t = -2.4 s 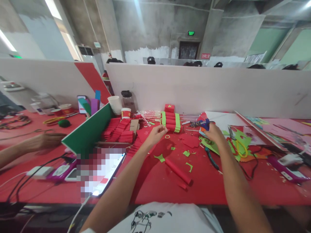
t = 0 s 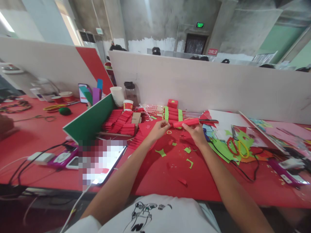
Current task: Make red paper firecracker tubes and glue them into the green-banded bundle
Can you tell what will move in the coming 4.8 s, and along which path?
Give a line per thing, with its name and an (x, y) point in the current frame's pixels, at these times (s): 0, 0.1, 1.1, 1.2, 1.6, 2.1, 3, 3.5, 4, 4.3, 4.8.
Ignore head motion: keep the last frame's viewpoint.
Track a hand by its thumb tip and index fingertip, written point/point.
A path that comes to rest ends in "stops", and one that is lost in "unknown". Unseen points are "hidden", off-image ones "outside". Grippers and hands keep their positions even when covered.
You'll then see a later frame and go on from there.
small yellow-green paper disc: hidden hidden (174, 124) (179, 124) (180, 127) (178, 129) (176, 128) (177, 127) (177, 128) (178, 126) (177, 130)
left hand: (171, 126)/(169, 128) (171, 126)/(170, 129) (170, 125)/(170, 128) (171, 125)/(169, 128) (176, 126)/(174, 130) (179, 128)/(175, 131) (179, 128)/(174, 130) (175, 127)/(174, 129) (178, 129)/(174, 131) (176, 131)/(176, 131) (180, 131)/(174, 135)

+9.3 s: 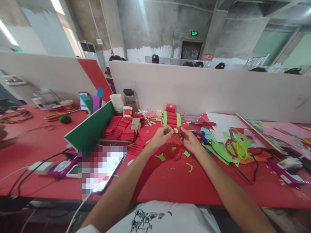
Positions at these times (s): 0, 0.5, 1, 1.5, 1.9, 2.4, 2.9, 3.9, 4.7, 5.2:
red paper tube: (182, 128) (182, 128) (183, 128) (182, 128) (182, 128) (183, 128) (177, 137) (173, 142) stops
small yellow-green paper disc: (175, 131) (176, 131) (176, 131) (176, 131) (175, 132) (177, 130) (173, 147) (168, 147) stops
right hand: (181, 129)/(182, 130) (181, 129)/(182, 130) (181, 130)/(182, 131) (180, 130)/(182, 131) (180, 130)/(181, 131) (181, 129)/(182, 130) (180, 133)/(182, 131) (175, 136)/(175, 138) stops

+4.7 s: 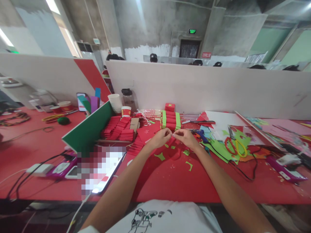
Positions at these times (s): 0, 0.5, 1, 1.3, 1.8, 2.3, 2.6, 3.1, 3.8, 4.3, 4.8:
red paper tube: (170, 141) (170, 141) (170, 141) (170, 141) (170, 141) (170, 141) (170, 141) (170, 141) (177, 140) (171, 136) (166, 133)
small yellow-green paper disc: (166, 146) (166, 146) (166, 146) (166, 146) (166, 146) (166, 146) (166, 146) (166, 146) (173, 149) hidden hidden
left hand: (171, 135)/(171, 137) (171, 135)/(171, 137) (172, 134)/(171, 137) (172, 136)/(172, 138) (173, 136)/(172, 137) (167, 132)/(167, 133) (163, 135)/(164, 135) (160, 133)/(156, 132) (175, 144)/(176, 140) (168, 142)/(169, 142) (164, 137)/(163, 136)
right hand: (173, 135)/(173, 137) (173, 136)/(173, 137) (174, 135)/(173, 135) (175, 134)/(174, 135) (175, 134)/(174, 134) (181, 129)/(180, 130) (188, 124)/(187, 127) (190, 126)/(190, 128) (187, 132)/(189, 134) (192, 128)/(193, 129) (189, 130)/(192, 134)

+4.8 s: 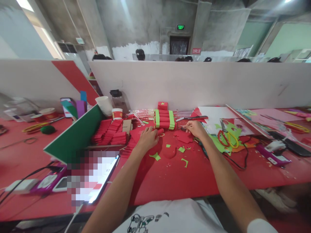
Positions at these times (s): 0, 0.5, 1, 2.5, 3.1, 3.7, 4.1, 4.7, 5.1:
red paper scrap: (183, 137) (182, 137) (180, 134) (174, 147) (174, 147) (174, 147) (174, 147) (171, 137) (166, 125)
left hand: (158, 137)/(157, 135) (162, 138)/(161, 138) (162, 138)/(161, 138) (155, 129)/(153, 131) (165, 138)/(166, 138) (167, 145)/(171, 141) (167, 144)/(172, 143) (169, 143)/(173, 140) (151, 131)/(152, 131)
right hand: (183, 127)/(186, 130) (175, 136)/(170, 129) (185, 134)/(179, 131) (189, 128)/(189, 129) (195, 125)/(196, 127) (207, 125)/(208, 125) (197, 124)/(196, 125) (177, 146)/(172, 137) (173, 146)/(170, 137)

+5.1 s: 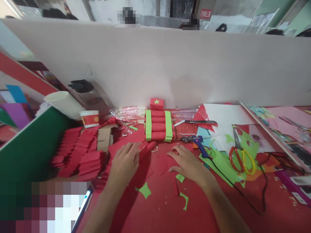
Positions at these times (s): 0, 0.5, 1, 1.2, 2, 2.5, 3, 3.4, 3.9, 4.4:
pink pen: (142, 148) (142, 148) (135, 157) (136, 157) (129, 150) (167, 159) (179, 144) (168, 150) (171, 147) (171, 147)
left hand: (139, 152)/(141, 148) (131, 157)/(133, 155) (131, 159)/(134, 158) (132, 158)/(134, 158) (123, 155)/(129, 152) (158, 167)/(162, 164) (157, 167)/(155, 167) (163, 175)/(163, 162) (166, 175)/(164, 158) (160, 170)/(159, 166)
right hand: (170, 171)/(167, 156) (168, 160)/(166, 151) (170, 158)/(166, 154) (170, 158)/(166, 155) (170, 157)/(166, 156) (163, 160)/(159, 156) (178, 144)/(178, 145) (170, 145)/(172, 149) (174, 143)/(176, 147) (169, 147)/(172, 148)

